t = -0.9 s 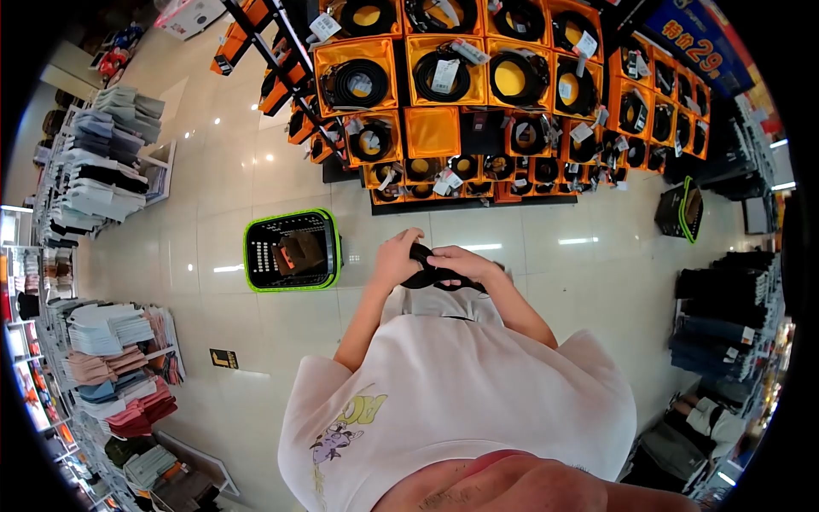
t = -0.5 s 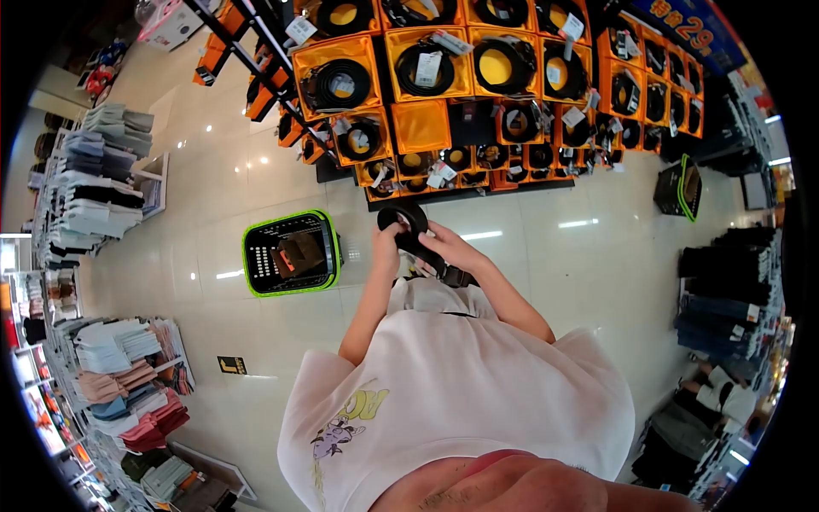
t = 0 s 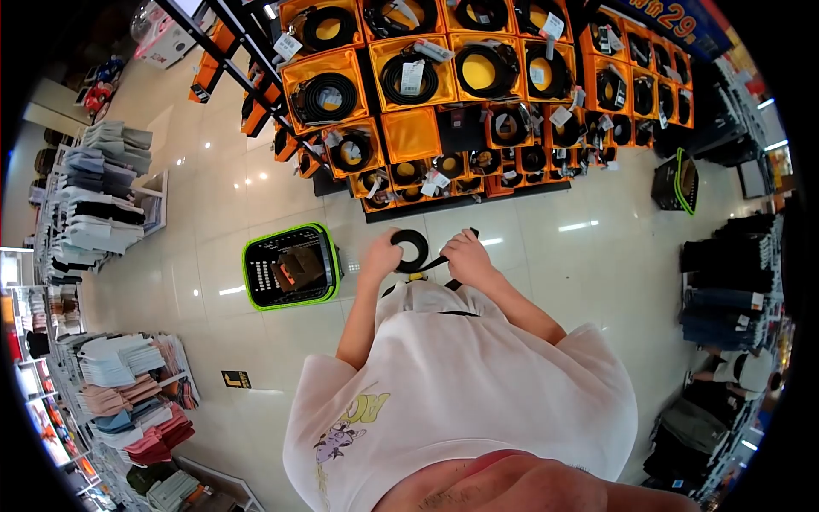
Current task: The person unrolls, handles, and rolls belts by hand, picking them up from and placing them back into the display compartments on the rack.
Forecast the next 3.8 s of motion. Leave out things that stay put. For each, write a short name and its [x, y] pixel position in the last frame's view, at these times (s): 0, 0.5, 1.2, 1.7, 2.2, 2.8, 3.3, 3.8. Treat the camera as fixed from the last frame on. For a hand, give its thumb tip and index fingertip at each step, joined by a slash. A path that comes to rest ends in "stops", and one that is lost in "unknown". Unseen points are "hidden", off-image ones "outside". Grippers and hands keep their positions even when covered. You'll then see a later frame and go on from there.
black coiled belt: [408, 251] [457, 268] [499, 297] [429, 200] [421, 149] [420, 143] stops
left hand: [396, 249]/[401, 235] [446, 270]/[458, 262] [500, 303]/[506, 290] [426, 199]/[431, 190] [414, 143]/[402, 139] [412, 139]/[402, 132] [408, 145]/[399, 132] [408, 153]/[398, 139]
right hand: [453, 262]/[448, 258] [472, 241]/[475, 230] [495, 275]/[491, 263] [479, 210]/[474, 202] [488, 176]/[482, 178] [462, 158]/[463, 153] [419, 133]/[415, 121] [414, 118]/[416, 112]

